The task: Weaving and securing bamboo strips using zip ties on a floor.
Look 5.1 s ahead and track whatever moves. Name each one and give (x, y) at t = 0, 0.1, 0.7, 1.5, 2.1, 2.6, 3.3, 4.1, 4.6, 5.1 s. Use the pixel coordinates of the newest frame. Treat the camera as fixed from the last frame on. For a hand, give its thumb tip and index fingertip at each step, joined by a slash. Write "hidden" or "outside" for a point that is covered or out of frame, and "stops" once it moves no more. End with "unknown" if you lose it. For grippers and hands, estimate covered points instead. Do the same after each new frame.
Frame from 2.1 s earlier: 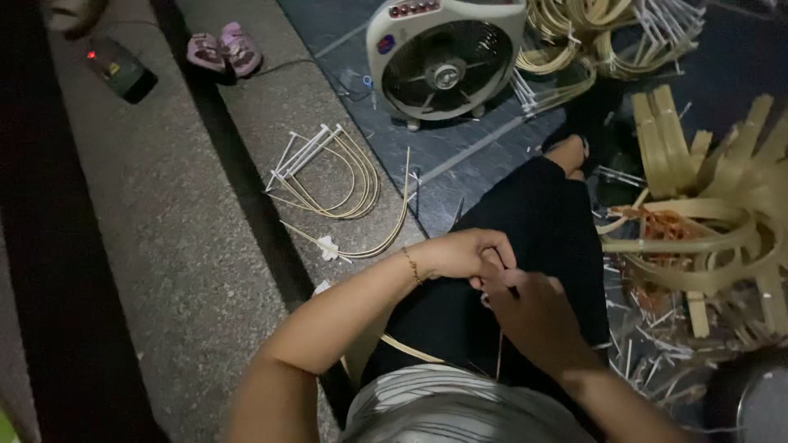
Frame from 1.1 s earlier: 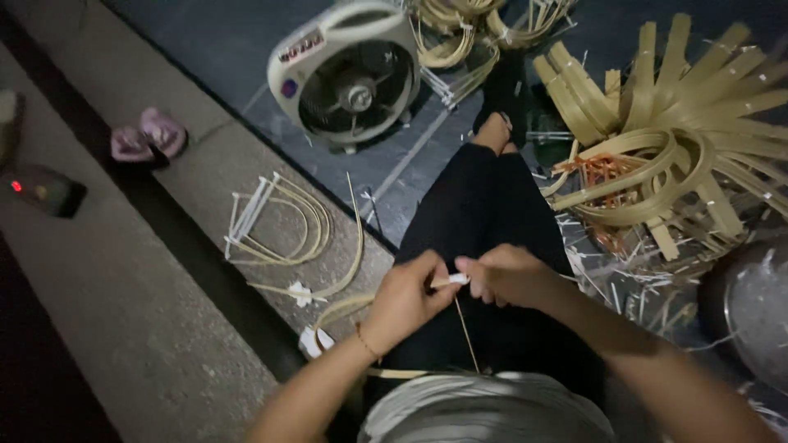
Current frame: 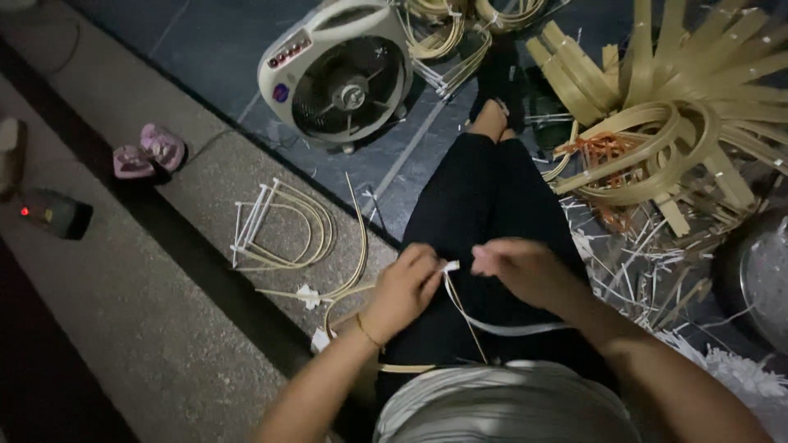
curved bamboo handle with crossbar: (345, 295) (345, 301) (357, 320) (399, 375) (398, 369) (405, 371) (406, 369) (403, 367) (400, 367) (396, 374)
white plastic binding strip: (505, 329) (499, 338) (565, 204) (437, 273) (456, 304) (455, 271) (461, 258) (469, 265) (451, 283) (454, 289)
left hand: (441, 276)/(437, 272) (443, 281)/(435, 281) (396, 230)/(391, 234) (432, 267)/(437, 256) (420, 276)/(413, 268) (442, 295)/(439, 281) (446, 297)/(440, 290) (446, 293)/(445, 292) (446, 284)/(444, 287) (445, 272)/(437, 271)
right hand: (481, 262)/(483, 282) (476, 257)/(471, 282) (766, 195)/(753, 191) (444, 313)/(450, 307) (464, 277)/(455, 267) (460, 270)/(465, 279) (476, 239)/(465, 253) (492, 255)/(467, 242) (464, 302)/(453, 306) (479, 330)/(463, 319)

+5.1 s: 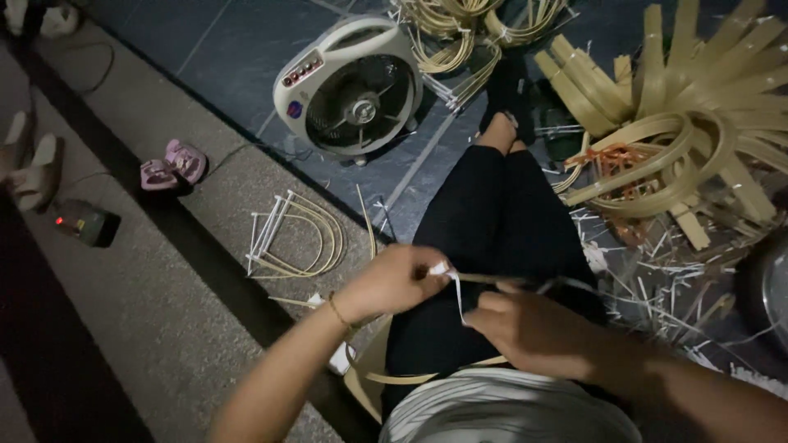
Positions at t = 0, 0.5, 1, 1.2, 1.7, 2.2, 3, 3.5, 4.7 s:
curved bamboo handle with crossbar: (400, 378) (381, 376) (408, 368) (402, 371) (401, 370) (398, 369) (397, 379) (395, 378) (390, 380)
white plastic binding strip: (458, 295) (498, 273) (451, 319) (456, 306) (454, 299) (460, 312) (464, 300) (477, 293) (469, 314)
left hand: (449, 278)/(442, 277) (398, 238)/(387, 235) (456, 336)/(450, 315) (452, 331)/(439, 315) (448, 319)/(450, 308) (436, 286)/(443, 278) (440, 281)/(436, 275) (449, 308)/(443, 301) (467, 326)/(452, 314)
right hand: (483, 336)/(468, 325) (613, 317)/(608, 312) (483, 315)/(472, 310) (471, 295)/(478, 301) (471, 292)/(465, 292) (474, 337)/(468, 349) (480, 326)/(478, 320) (517, 293)/(508, 302) (478, 300)/(473, 322)

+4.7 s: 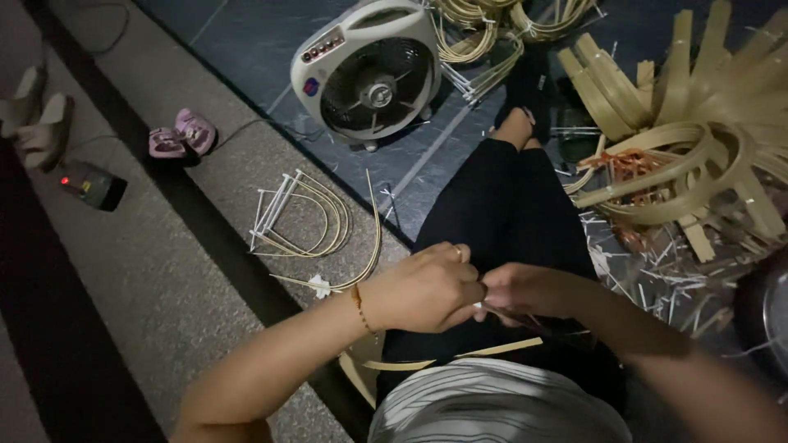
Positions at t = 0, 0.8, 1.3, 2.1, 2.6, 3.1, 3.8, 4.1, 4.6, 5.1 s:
curved bamboo handle with crossbar: (396, 365) (393, 362) (400, 371) (403, 361) (400, 362) (423, 357) (403, 364) stops
white plastic binding strip: (479, 306) (471, 304) (478, 289) (468, 302) (465, 309) (563, 342) (487, 277) (468, 310) stops
left hand: (477, 317)/(463, 305) (467, 305)/(462, 297) (451, 281)/(445, 273) (463, 305)/(456, 297) (451, 282)/(445, 278) (473, 335)/(459, 323) (453, 289)/(445, 285) (444, 292)/(439, 287) (448, 286)/(439, 284) (454, 285)/(448, 282)
right hand: (488, 293)/(480, 315) (476, 325)/(460, 334) (497, 294)/(486, 302) (487, 331)/(472, 328) (473, 357)/(458, 357) (483, 305)/(473, 312) (504, 280)/(487, 278) (481, 345)/(465, 347) (500, 356)/(488, 346) (493, 370)/(482, 362)

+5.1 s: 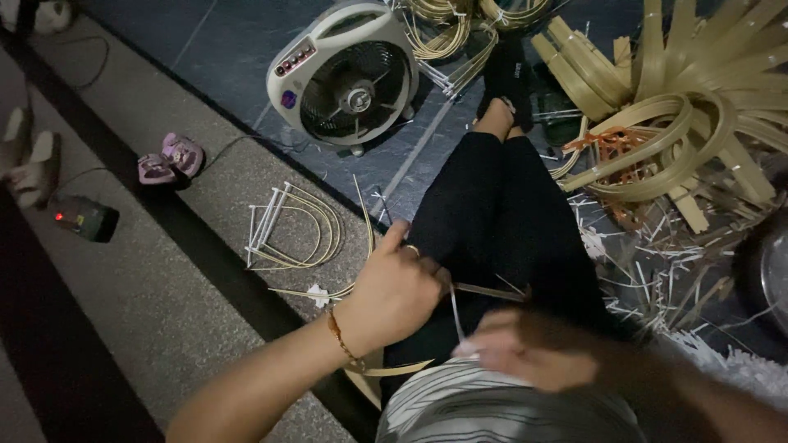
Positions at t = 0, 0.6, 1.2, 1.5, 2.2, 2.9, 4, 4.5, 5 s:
curved bamboo handle with crossbar: (388, 372) (389, 370) (393, 371) (389, 369) (388, 368) (389, 371) (365, 290) (358, 283) (356, 284)
white plastic binding strip: (457, 315) (460, 313) (468, 280) (458, 315) (460, 322) (469, 293) (463, 345) (459, 325) (470, 293)
left hand: (436, 287)/(431, 285) (450, 310)/(440, 303) (452, 321)/(438, 313) (446, 304)/(445, 298) (432, 309)/(433, 303) (449, 334)/(447, 321) (458, 360)/(457, 338) (453, 333)/(449, 323) (452, 339)/(447, 325)
right hand: (483, 368)/(473, 361) (469, 339)/(464, 341) (483, 285)/(478, 288) (468, 364)/(458, 370) (487, 353)/(488, 356) (488, 294)/(485, 292) (477, 333)/(487, 340) (483, 324)/(479, 324) (487, 299)/(487, 307)

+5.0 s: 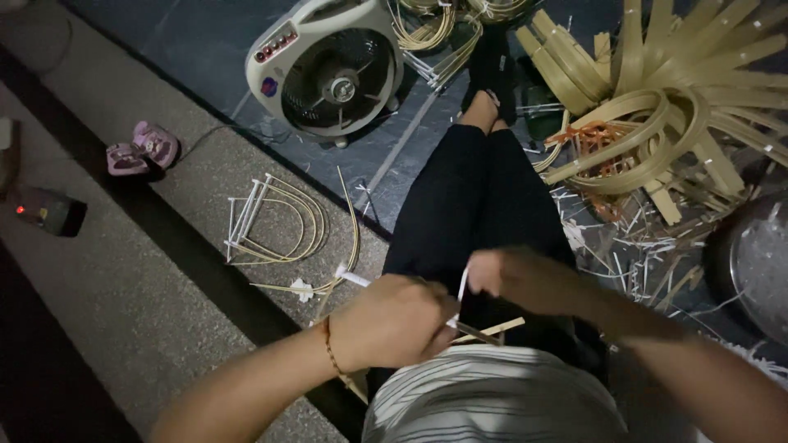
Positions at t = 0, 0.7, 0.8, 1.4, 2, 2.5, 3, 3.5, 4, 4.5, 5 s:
curved bamboo handle with crossbar: (350, 277) (349, 269) (350, 274) (339, 270) (344, 272) (342, 275) (332, 277) (336, 268) (349, 279) (335, 266) (321, 339)
white plastic binding strip: (463, 285) (457, 325) (465, 292) (457, 315) (456, 321) (469, 292) (468, 299) (472, 314) (467, 339) (470, 280) (415, 214)
left hand: (447, 332)/(442, 318) (445, 314)/(439, 309) (455, 329)/(445, 317) (446, 311)/(430, 306) (454, 328)/(455, 314) (455, 334)/(448, 323) (455, 326)/(434, 320) (464, 323)/(451, 313) (468, 356)/(458, 337) (461, 312)/(457, 302) (415, 227)/(414, 221)
right hand: (479, 291)/(479, 299) (469, 367)/(458, 377) (469, 314)/(469, 310) (496, 341)/(480, 336) (472, 328)/(469, 342) (474, 294)/(474, 303) (488, 304)/(485, 309) (496, 302)/(468, 282) (484, 330)/(486, 328) (486, 282)/(481, 279) (509, 343)/(519, 357)

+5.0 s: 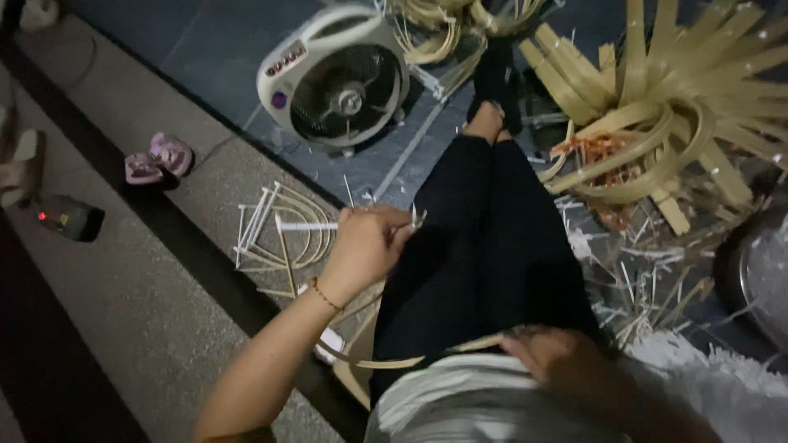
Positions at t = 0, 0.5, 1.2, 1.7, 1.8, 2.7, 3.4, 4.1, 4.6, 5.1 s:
curved bamboo handle with crossbar: (323, 342) (366, 376) (375, 366) (428, 290) (417, 280) (348, 272) (323, 294) (323, 308) (322, 301) (317, 324)
white plastic binding strip: (415, 219) (432, 260) (468, 277) (447, 190) (468, 211) (463, 239) (482, 298) (467, 286) (458, 282) (457, 293)
left hand: (415, 232)/(414, 226) (438, 258)/(451, 244) (456, 254)/(471, 233) (458, 238)/(462, 230) (449, 240)/(453, 236) (468, 275)/(462, 272) (460, 284)/(450, 273) (461, 288)/(453, 283) (462, 290)/(454, 281) (448, 321)/(438, 315)
right hand: (510, 349)/(521, 364) (460, 277)/(446, 248) (479, 277)/(468, 240) (487, 223)/(479, 198) (467, 240)/(463, 206) (454, 227)/(465, 233) (496, 318)/(481, 300) (481, 308)/(480, 300) (475, 319)/(465, 301) (468, 303)/(453, 309)

